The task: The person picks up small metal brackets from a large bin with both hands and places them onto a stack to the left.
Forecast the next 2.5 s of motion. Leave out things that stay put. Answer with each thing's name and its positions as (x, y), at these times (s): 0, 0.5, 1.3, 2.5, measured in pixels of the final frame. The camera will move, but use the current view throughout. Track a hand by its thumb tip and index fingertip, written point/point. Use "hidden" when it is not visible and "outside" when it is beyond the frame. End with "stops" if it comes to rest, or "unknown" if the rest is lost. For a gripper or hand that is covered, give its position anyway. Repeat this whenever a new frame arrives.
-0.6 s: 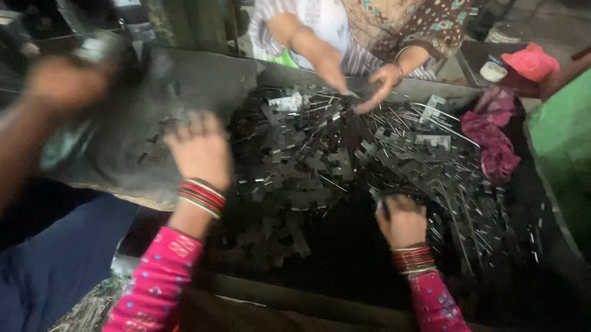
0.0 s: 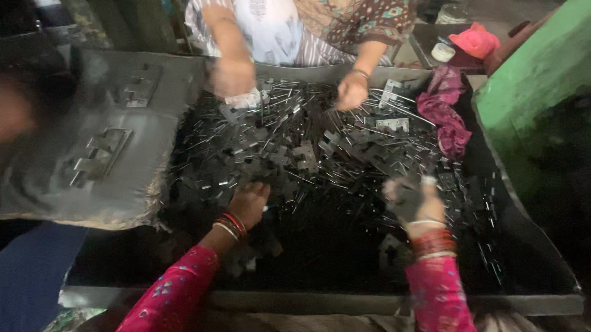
notched metal hinge bracket: hidden (278, 191) (291, 191) (98, 150)
small dark metal bracket: (406, 198) (331, 194) (345, 204) (373, 206)
left hand: (260, 201)/(266, 188) (272, 182)/(278, 178) (290, 192)/(288, 180) (260, 201)/(267, 197)
right hand: (433, 175)/(400, 179) (330, 199)/(336, 194) (345, 195)/(334, 195) (379, 209)/(383, 200)

